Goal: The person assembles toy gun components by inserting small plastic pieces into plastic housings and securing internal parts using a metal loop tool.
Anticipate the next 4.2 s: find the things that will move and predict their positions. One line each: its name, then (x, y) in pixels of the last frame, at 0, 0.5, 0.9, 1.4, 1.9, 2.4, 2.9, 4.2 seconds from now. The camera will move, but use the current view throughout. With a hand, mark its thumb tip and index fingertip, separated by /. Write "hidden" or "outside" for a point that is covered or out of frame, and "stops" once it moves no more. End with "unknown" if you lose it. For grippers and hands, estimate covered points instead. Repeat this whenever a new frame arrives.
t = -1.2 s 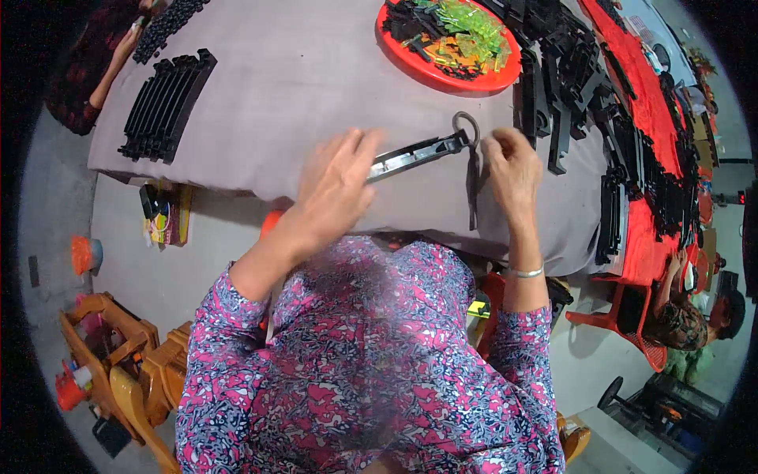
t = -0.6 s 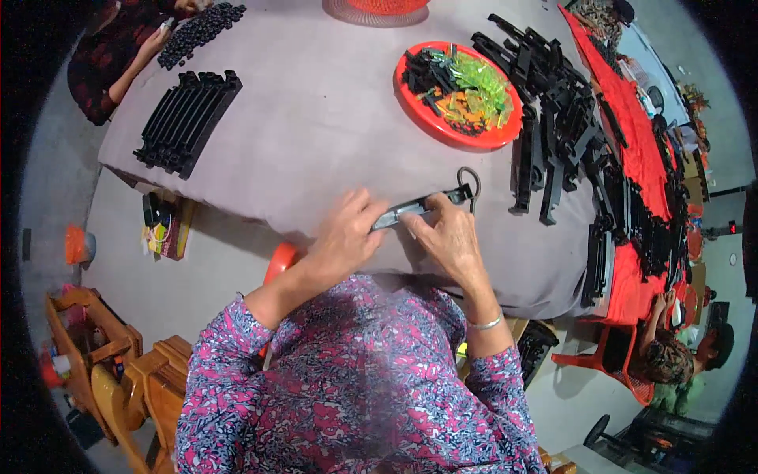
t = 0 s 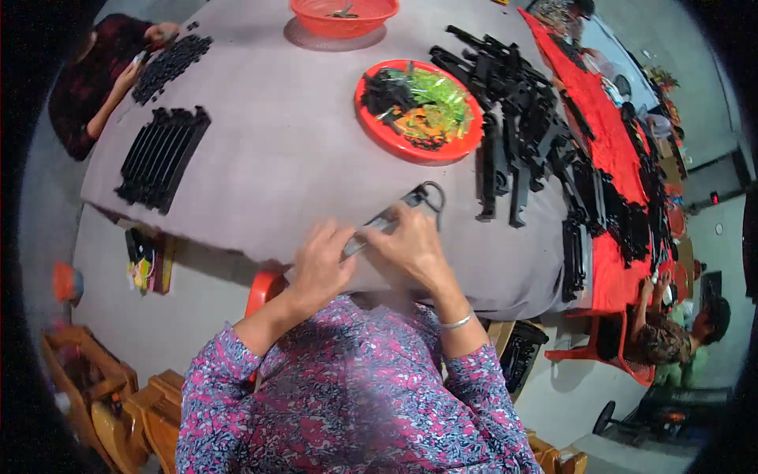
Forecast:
long black plastic housing: (381, 223) (370, 216) (369, 213) (286, 174) (206, 144) (210, 145) (204, 157) (204, 157)
long black plastic housing: (489, 166) (489, 166) (489, 166) (489, 166) (489, 166) (494, 157) (417, 193) (370, 223)
left hand: (351, 254)/(349, 232) (342, 253)/(343, 228) (337, 250)/(339, 223) (265, 207)/(254, 189) (195, 172)/(179, 163) (199, 176)/(181, 157) (335, 194)/(347, 207) (367, 241)/(375, 206)
right hand: (366, 227)/(389, 222) (354, 230)/(381, 213) (358, 226)/(381, 210) (406, 228)/(405, 222) (491, 217)/(498, 213) (491, 196)/(497, 197) (452, 232)/(444, 226) (410, 247)/(403, 236)

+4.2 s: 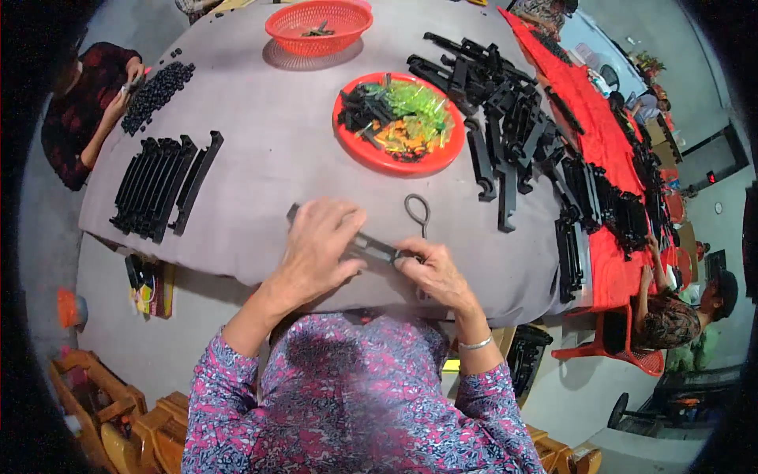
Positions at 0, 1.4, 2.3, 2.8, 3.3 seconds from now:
long black plastic housing: (358, 239) (373, 251) (377, 262) (365, 260) (368, 257)
small translucent green plastic piece: hidden hidden (405, 244) (377, 256) (382, 251)
left hand: (357, 257)/(361, 222) (372, 261)/(377, 240) (369, 269)/(383, 230) (364, 272)/(372, 236) (372, 263)/(376, 240)
right hand: (401, 260)/(394, 249) (403, 144)/(401, 138) (414, 246)/(414, 238) (390, 261)/(394, 252) (387, 257)/(391, 252)

